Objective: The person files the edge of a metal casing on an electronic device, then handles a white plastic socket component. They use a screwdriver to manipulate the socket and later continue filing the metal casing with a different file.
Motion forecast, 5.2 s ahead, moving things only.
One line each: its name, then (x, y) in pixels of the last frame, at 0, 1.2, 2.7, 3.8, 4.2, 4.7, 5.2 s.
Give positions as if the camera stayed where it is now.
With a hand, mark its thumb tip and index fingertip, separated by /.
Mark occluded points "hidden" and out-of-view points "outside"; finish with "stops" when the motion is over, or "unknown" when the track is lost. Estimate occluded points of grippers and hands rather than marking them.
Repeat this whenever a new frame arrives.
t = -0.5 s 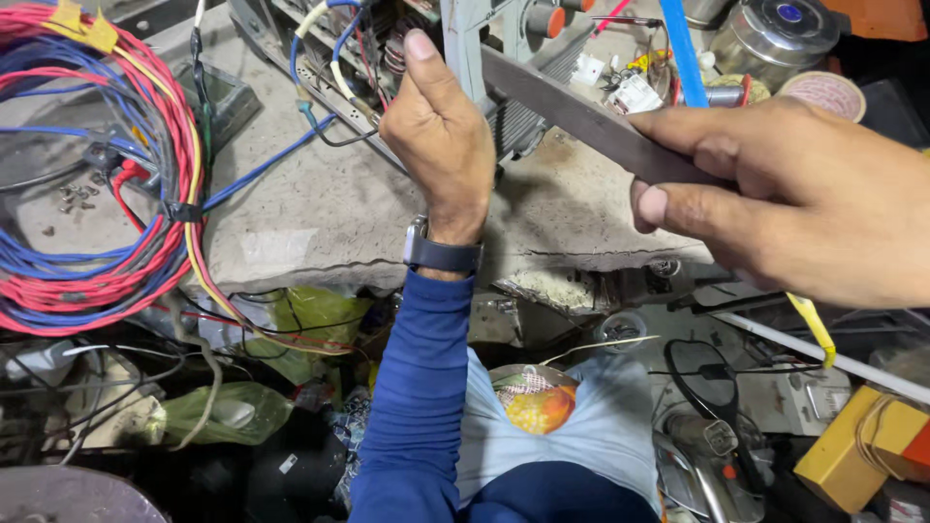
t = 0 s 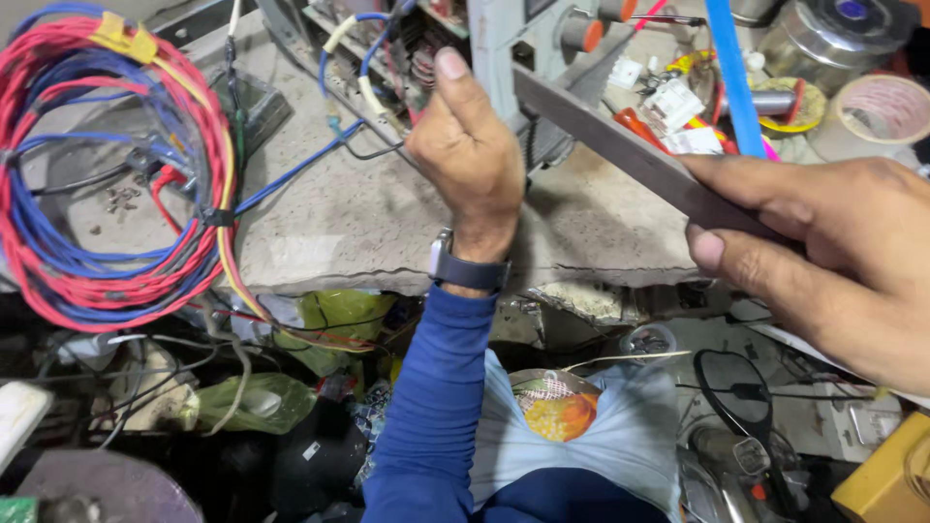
flat metal file: (661, 174) (715, 131) (651, 142) (546, 97) (539, 93) (594, 120) (631, 121)
left hand: (452, 56)/(482, 111) (450, 101)/(469, 114) (448, 43)/(482, 81) (454, 26)/(479, 37) (440, 25)/(472, 46) (434, 35)/(469, 92) (439, 21)/(469, 70)
right hand: (657, 227)/(634, 177) (859, 201)/(803, 175) (665, 204)/(677, 205) (599, 162)/(637, 168) (603, 163)/(638, 162) (652, 191)/(696, 197) (645, 186)/(663, 183)

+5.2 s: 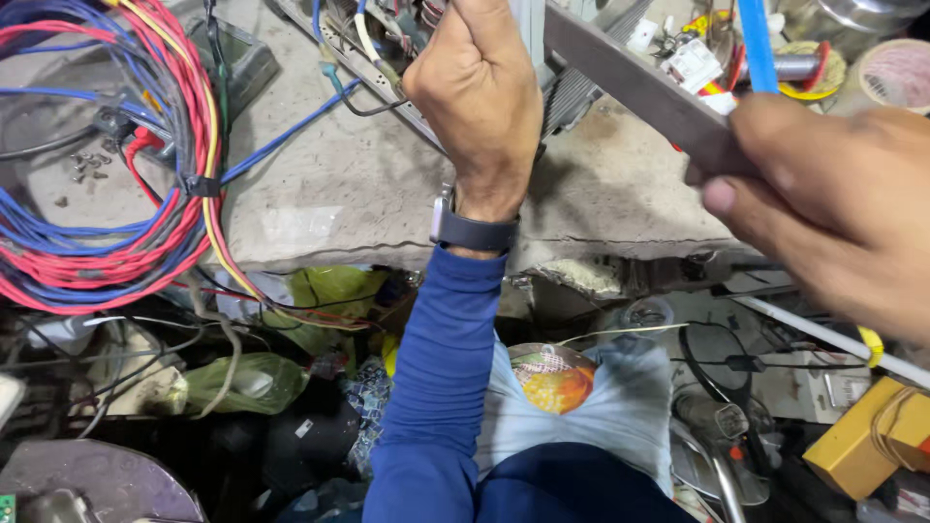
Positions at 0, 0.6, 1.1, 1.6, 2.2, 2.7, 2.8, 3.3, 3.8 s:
flat metal file: (661, 105) (632, 108) (581, 83) (618, 94) (571, 77) (666, 67) (664, 52) (654, 68) (657, 104)
left hand: outside/(484, 44) (468, 13)/(498, 64) (472, 5)/(503, 63) outside/(486, 53) outside/(485, 51) outside/(489, 24) outside/(506, 35) outside/(502, 33) (465, 10)/(496, 45)
right hand: (674, 175)/(691, 172) (656, 167)/(671, 164) (629, 150)/(663, 151) (662, 168)/(680, 164) (661, 128)/(691, 123) (689, 128)/(693, 121) (690, 124)/(694, 117) (702, 142)/(720, 137) (704, 175)/(720, 169)

